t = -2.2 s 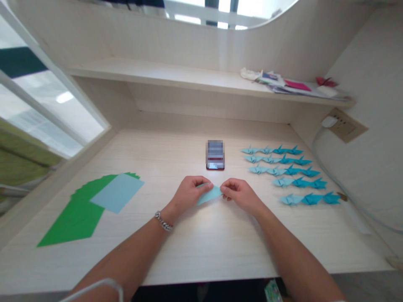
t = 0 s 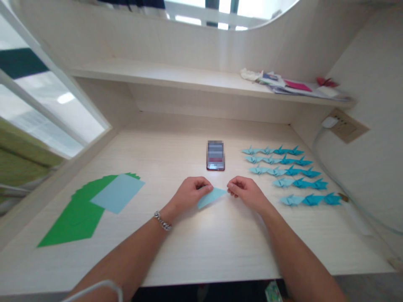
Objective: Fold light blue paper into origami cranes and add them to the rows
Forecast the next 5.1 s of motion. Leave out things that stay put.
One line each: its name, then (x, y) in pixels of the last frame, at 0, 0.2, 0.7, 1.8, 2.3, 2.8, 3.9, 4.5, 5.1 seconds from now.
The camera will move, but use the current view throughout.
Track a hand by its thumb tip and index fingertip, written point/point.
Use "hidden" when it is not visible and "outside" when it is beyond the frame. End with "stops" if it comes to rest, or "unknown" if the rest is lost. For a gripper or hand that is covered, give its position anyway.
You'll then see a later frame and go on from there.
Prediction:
light blue origami paper: (211, 197) (211, 204) (210, 198) (215, 186) (216, 194) (216, 194) (217, 194) (214, 196) (215, 198)
right hand: (228, 188)/(227, 190) (222, 196)/(220, 199) (231, 193)/(229, 195) (221, 185)/(222, 186) (219, 190)/(221, 189) (220, 189)/(221, 187) (222, 185)/(222, 186) (226, 188)/(220, 187) (218, 191)/(217, 189)

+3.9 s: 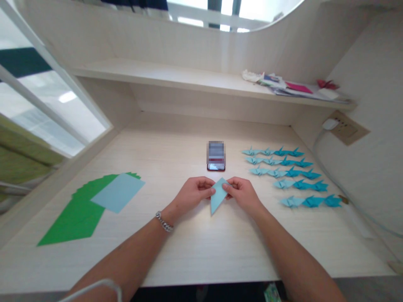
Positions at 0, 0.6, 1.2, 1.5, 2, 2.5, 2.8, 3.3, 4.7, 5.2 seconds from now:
right hand: (223, 186)/(223, 187) (227, 189)/(221, 188) (219, 191)/(218, 190) stops

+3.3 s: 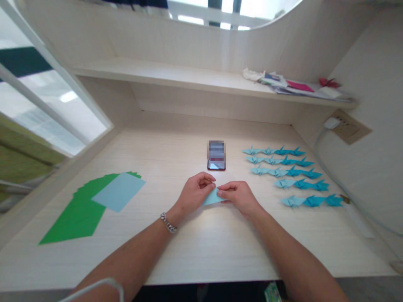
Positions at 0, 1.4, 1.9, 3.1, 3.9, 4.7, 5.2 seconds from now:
light blue origami paper: (213, 197) (214, 188) (213, 192) (213, 192) (213, 194) (211, 189) (216, 198)
left hand: (215, 185)/(215, 182) (216, 196)/(216, 183) (217, 188)/(217, 189) (217, 186)/(216, 188) (216, 184)/(216, 189) (211, 180)/(209, 184) (217, 187)/(217, 191)

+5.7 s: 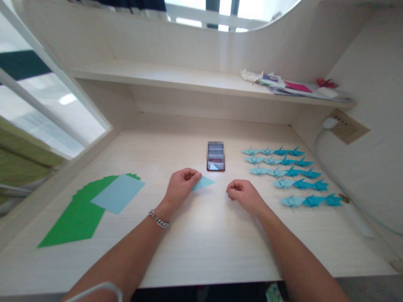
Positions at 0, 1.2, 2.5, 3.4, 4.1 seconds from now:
light blue origami paper: (203, 183) (215, 194) (218, 185) (218, 183) (220, 188)
left hand: (204, 177)/(203, 180) (214, 187)/(214, 191) (221, 196)/(217, 187) (220, 195)/(217, 179) (216, 183)/(216, 185)
right hand: (229, 192)/(226, 193) (227, 186)/(227, 190) (219, 186)/(218, 190) (222, 189)/(218, 183) (225, 190)/(219, 188)

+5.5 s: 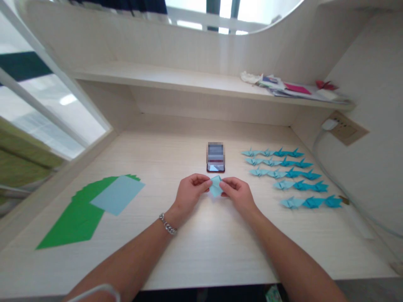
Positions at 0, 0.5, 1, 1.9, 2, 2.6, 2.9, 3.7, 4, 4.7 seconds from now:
left hand: (212, 183)/(210, 181) (213, 183)/(210, 179) (214, 186)/(211, 178) (214, 184)/(216, 183) (214, 185)/(216, 182) (211, 181)/(212, 175) (217, 188)/(218, 182) stops

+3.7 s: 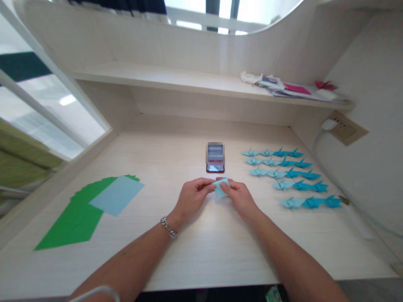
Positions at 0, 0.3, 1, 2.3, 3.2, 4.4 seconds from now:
right hand: (222, 184)/(216, 186) (219, 188)/(216, 185) (218, 189)/(216, 186) (222, 189)/(224, 181) (224, 183)/(224, 178) (220, 189)/(219, 183)

